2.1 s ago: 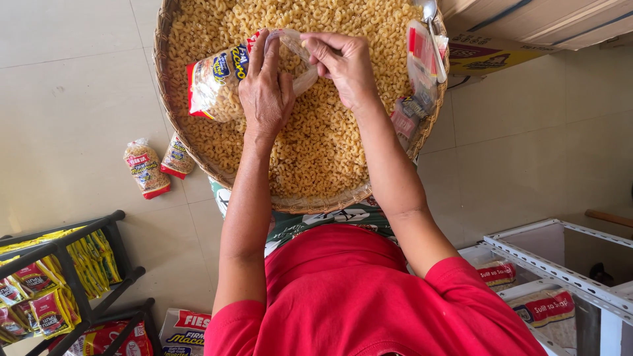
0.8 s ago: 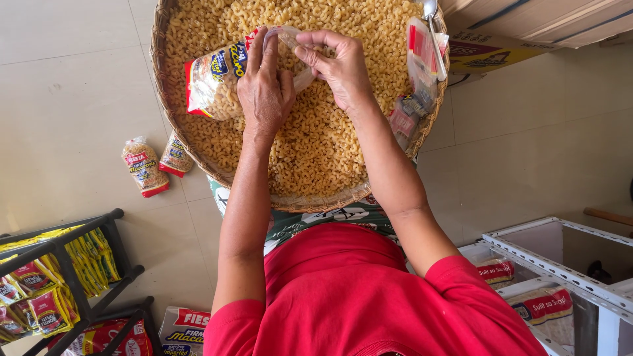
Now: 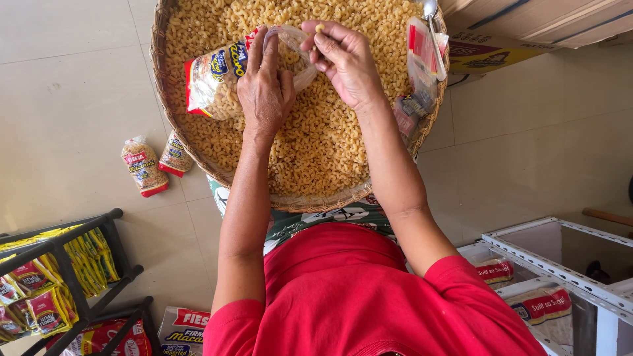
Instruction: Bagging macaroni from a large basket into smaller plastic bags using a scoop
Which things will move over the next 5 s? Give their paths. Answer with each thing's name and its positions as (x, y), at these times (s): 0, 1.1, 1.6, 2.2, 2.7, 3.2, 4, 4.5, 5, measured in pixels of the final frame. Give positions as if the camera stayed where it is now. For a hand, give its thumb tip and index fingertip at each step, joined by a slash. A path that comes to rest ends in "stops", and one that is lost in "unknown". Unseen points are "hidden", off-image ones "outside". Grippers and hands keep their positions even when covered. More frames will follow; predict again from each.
right hand: (315, 43)/(304, 29) (328, 35)/(320, 19) (339, 36)/(331, 15) (338, 47)/(334, 17) (319, 67)/(321, 61) (324, 47)/(327, 48) (331, 32)/(324, 17) (322, 37)/(318, 22) (311, 43)/(310, 42)

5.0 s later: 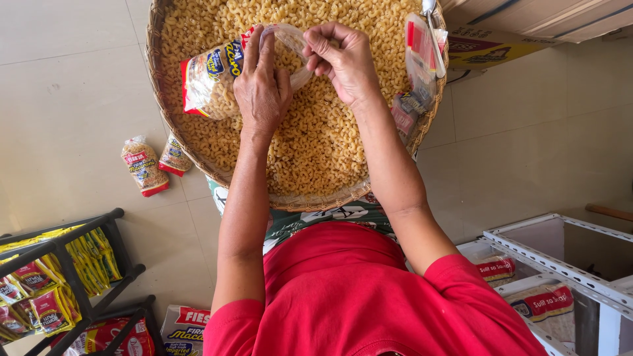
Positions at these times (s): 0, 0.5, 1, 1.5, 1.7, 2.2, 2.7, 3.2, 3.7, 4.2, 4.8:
open printed plastic macaroni bag: (239, 71) (239, 71) (239, 71) (240, 71) (241, 70) (241, 69) (241, 69) (242, 69) (240, 71) (239, 71) (249, 85)
left hand: (278, 69)/(271, 31) (278, 70)/(271, 30) (279, 70)/(271, 32) (278, 69)/(271, 32) (277, 67)/(271, 30) (278, 69)/(270, 30) (278, 68)/(270, 31) (278, 68)/(271, 30) (277, 67)/(270, 28) (277, 66)/(268, 25) (289, 101)/(278, 50)
right hand: (308, 40)/(306, 40) (312, 41)/(307, 20) (295, 49)/(288, 34) (339, 23)/(334, 8) (342, 29)/(338, 5) (311, 36)/(306, 25) (303, 43)/(297, 26) (342, 23)/(334, 2) (313, 33)/(310, 26) (306, 36)/(300, 28) (312, 53)/(303, 48)

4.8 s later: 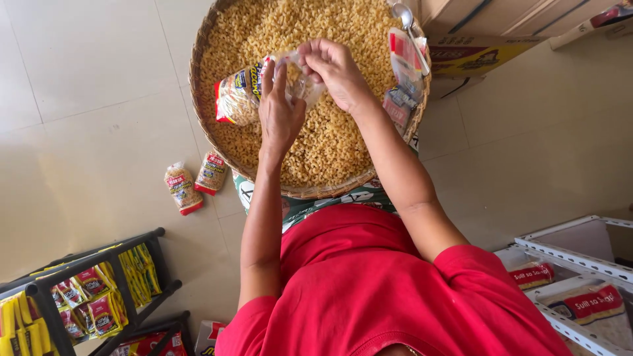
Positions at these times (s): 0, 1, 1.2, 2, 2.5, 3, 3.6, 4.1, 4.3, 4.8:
open printed plastic macaroni bag: (263, 89) (258, 86) (257, 82) (256, 80) (258, 70) (257, 76) (256, 78) stops
left hand: (294, 99)/(283, 60) (295, 100)/(279, 59) (294, 97)/(281, 56) (290, 87)/(275, 49) (284, 84)/(273, 50) (274, 89)/(257, 55) (277, 96)/(260, 60) (279, 95)/(262, 60) (276, 97)/(260, 62) (274, 97)/(259, 63)
right hand: (307, 58)/(301, 55) (307, 65)/(296, 48) (305, 58)/(298, 36) (306, 38)/(282, 35) (378, 69)/(382, 71) unknown

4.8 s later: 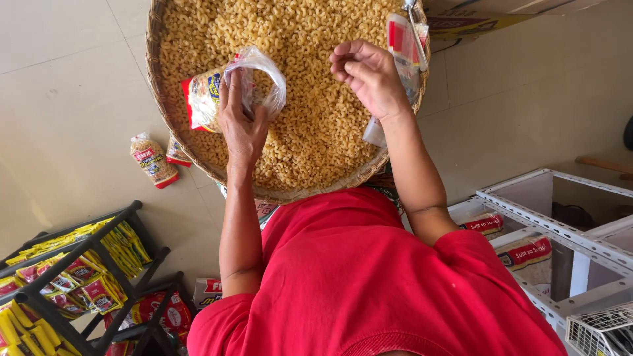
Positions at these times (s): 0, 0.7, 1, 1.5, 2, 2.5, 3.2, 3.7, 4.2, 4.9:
left hand: (256, 111)/(236, 71) (258, 110)/(238, 69) (259, 109)/(240, 68) (272, 86)/(239, 52) (262, 86)/(240, 45) (285, 93)/(241, 45) (247, 75)/(245, 45) stops
right hand: (341, 70)/(335, 59) (324, 65)/(327, 68) (327, 74)/(324, 65) (313, 81)/(312, 78) (328, 40)/(329, 31) (313, 51)/(314, 49) (310, 73)/(310, 72) (330, 52)/(328, 45) (305, 77)/(305, 74) (305, 75)/(304, 73)

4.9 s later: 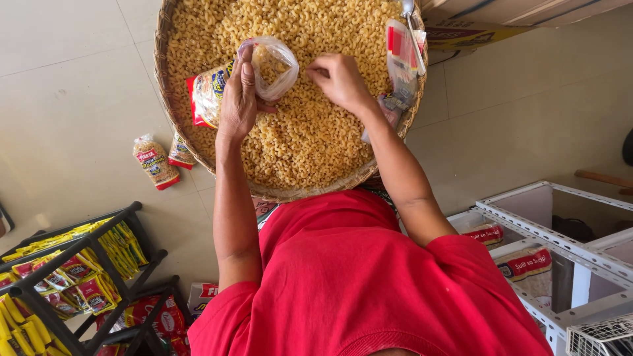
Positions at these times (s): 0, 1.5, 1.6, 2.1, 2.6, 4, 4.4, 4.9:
right hand: (309, 74)/(307, 73) (351, 47)/(353, 44) (350, 52)/(347, 46) (344, 64)/(334, 63) (332, 70)/(334, 64) (312, 75)/(310, 80) (322, 55)/(319, 71) (322, 93)/(312, 92)

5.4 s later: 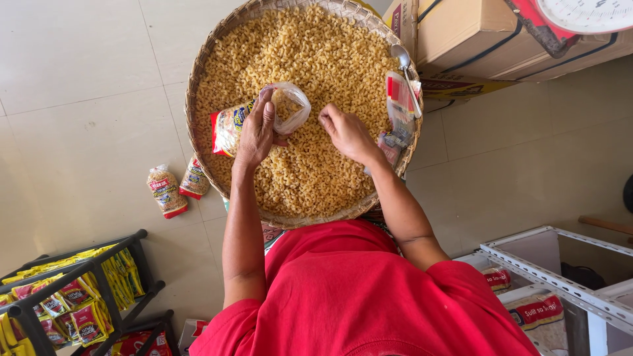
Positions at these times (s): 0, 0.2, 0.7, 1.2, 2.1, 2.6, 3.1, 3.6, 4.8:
right hand: (328, 122)/(322, 121) (329, 118)/(324, 121) (333, 103)/(328, 112) (315, 132)/(313, 129) (336, 98)/(330, 95) (314, 125)/(313, 124) (322, 113)/(322, 115) (331, 92)/(326, 88) (320, 102)/(324, 105)

